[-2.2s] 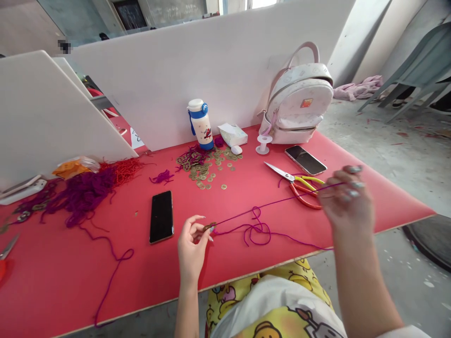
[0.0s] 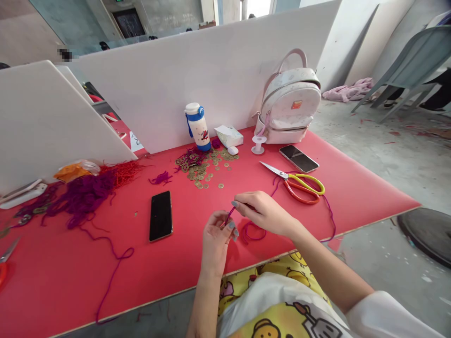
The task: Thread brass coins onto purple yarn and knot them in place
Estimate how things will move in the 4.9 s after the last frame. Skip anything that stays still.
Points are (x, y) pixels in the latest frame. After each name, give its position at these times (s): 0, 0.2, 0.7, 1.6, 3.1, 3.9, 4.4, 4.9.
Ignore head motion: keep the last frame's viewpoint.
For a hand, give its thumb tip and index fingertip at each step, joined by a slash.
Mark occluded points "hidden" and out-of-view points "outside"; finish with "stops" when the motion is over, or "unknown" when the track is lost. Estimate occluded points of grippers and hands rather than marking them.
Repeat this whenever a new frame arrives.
purple yarn strand with knotted coins: (249, 231) (250, 231) (250, 231) (250, 219) (238, 227) (239, 226) stops
brass coin: (221, 186) (221, 186) (221, 186) (221, 186) (220, 187) (222, 191) (227, 197) (231, 206)
left hand: (234, 222)/(229, 215) (234, 219)/(236, 218) (228, 217)/(224, 217) (190, 230)/(191, 228) (214, 212)/(218, 213) stops
right hand: (235, 204)/(249, 212) (235, 205)/(250, 214) (237, 206)/(250, 216) (272, 178)/(280, 193) (223, 188)/(221, 187) (224, 192)/(221, 192) (228, 201)/(223, 199) (229, 204)/(227, 207)

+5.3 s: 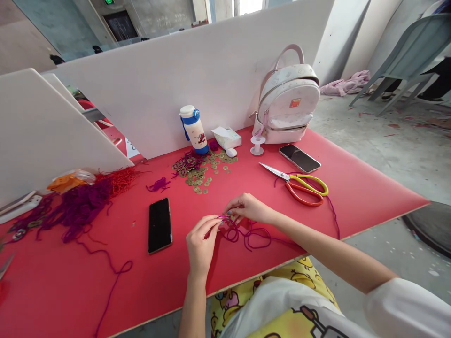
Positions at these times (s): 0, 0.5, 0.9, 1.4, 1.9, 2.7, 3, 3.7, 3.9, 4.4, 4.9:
purple yarn strand with knotted coins: (244, 234) (244, 234) (244, 234) (243, 234) (244, 234) (247, 232) (249, 226) (248, 227) (248, 227) (249, 225) (232, 228)
brass coin: (230, 214) (230, 213) (230, 213) (230, 215) (235, 209) (242, 214) (235, 202) (216, 235) (220, 234) (213, 228) (213, 228)
left hand: (218, 223)/(223, 223) (217, 223)/(221, 223) (216, 223)/(220, 222) (217, 223)/(222, 224) (207, 231)/(211, 230) (208, 233)/(211, 232) (208, 233)/(205, 220) (215, 233)/(210, 218) (219, 236)/(219, 227) (214, 229)/(213, 226) (215, 231)/(210, 226)
right hand: (227, 214)/(224, 216) (228, 210)/(225, 212) (229, 210)/(226, 212) (234, 215)/(225, 213) (244, 191)/(234, 192) (246, 207)/(245, 209) (249, 190)/(249, 192) (254, 171)/(249, 173) (256, 171)/(250, 174) (250, 175)/(244, 177) (236, 222)/(240, 234)

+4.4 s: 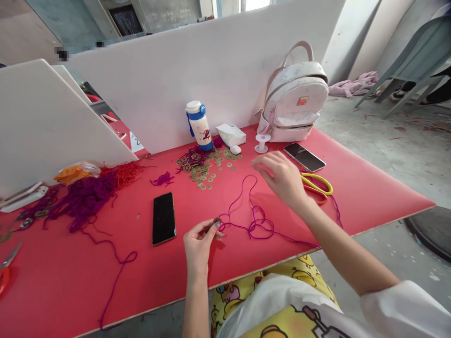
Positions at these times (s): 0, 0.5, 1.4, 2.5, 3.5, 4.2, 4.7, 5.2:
purple yarn strand with knotted coins: (252, 220) (236, 221) (267, 212) (278, 213) stops
brass coin: (217, 222) (217, 221) (205, 220) (226, 222) (224, 222) (227, 222) stops
left hand: (217, 223)/(216, 220) (219, 224)/(214, 220) (206, 223)/(203, 219) (227, 224)/(213, 221) (224, 224)/(212, 220) (227, 224)/(215, 221) stops
right hand: (255, 170)/(250, 172) (240, 216)/(244, 228) (341, 171)/(348, 167) (233, 219)/(228, 223) (233, 218)/(225, 223) (232, 219)/(226, 222) (235, 219)/(231, 222) (238, 220)/(229, 221)

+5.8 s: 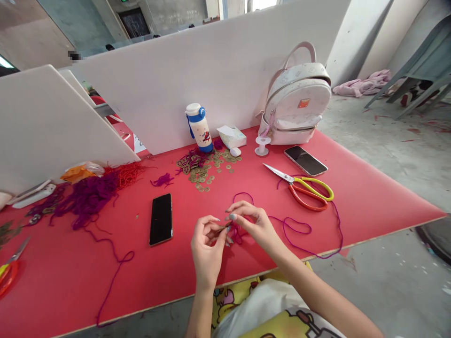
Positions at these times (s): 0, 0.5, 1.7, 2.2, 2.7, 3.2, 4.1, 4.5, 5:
purple yarn strand with knotted coins: (273, 219) (252, 212) (235, 221) (242, 230) (250, 220) (249, 209) (270, 211) (269, 213) (268, 217)
brass coin: (228, 225) (207, 232) (221, 230) hidden hidden hidden hidden hidden hidden
left hand: (226, 227)/(216, 223) (205, 233)/(197, 227) (214, 236)/(214, 235) (231, 228)/(239, 241) (223, 223)/(227, 218) (213, 223)/(211, 216) (222, 236)/(220, 230) (218, 235)/(218, 232) (221, 237)/(219, 235)
right hand: (232, 214)/(231, 222) (352, 166)/(348, 172) (240, 218)/(241, 232) (229, 214)/(239, 225) (245, 198)/(252, 208) (253, 197)/(258, 208) (234, 230)/(229, 232) (239, 242)/(234, 242) (236, 251)/(233, 252)

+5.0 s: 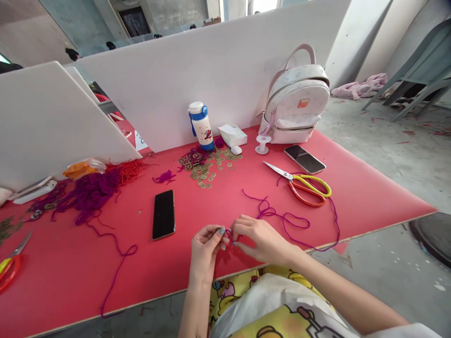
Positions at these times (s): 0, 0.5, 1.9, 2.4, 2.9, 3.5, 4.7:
purple yarn strand with knotted coins: (268, 210) (264, 201) (244, 217) (227, 224) (222, 226) (223, 225) (217, 220)
brass coin: (209, 186) (209, 186) (209, 186) (209, 186) (209, 186) (210, 191) (225, 219)
left hand: (223, 229)/(221, 228) (230, 231)/(224, 233) (163, 249)/(158, 248) (178, 240)/(176, 233) (199, 219)/(201, 216) (197, 218)/(201, 216) (207, 218)/(213, 215)
right hand: (238, 242)/(235, 244) (239, 226)/(236, 226) (281, 190)/(281, 192) (226, 195)/(228, 196) (207, 199)/(205, 197) (212, 192)/(208, 191) (228, 221)/(220, 224)

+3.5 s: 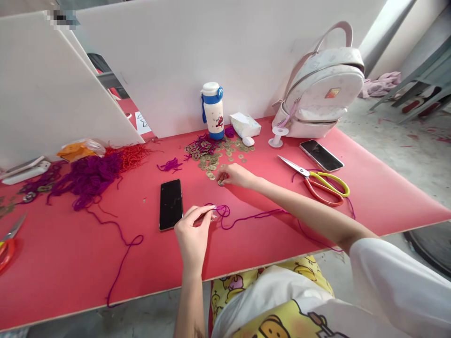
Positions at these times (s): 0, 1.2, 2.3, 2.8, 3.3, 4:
purple yarn strand with knotted coins: (240, 220) (233, 214) (231, 214) (231, 215) (232, 213) (251, 218)
brass coin: (221, 182) (240, 213) (238, 216) (236, 220) (240, 225) hidden
left hand: (211, 210)/(215, 208) (223, 211)/(229, 208) (221, 216)/(226, 211) (220, 217)/(226, 212) (228, 223)/(233, 219) (204, 223)/(197, 210)
right hand: (222, 183)/(218, 182) (244, 215)/(234, 217) (241, 218)/(234, 220) (240, 221)/(233, 222) (243, 228)/(236, 228) (293, 160)/(292, 171)

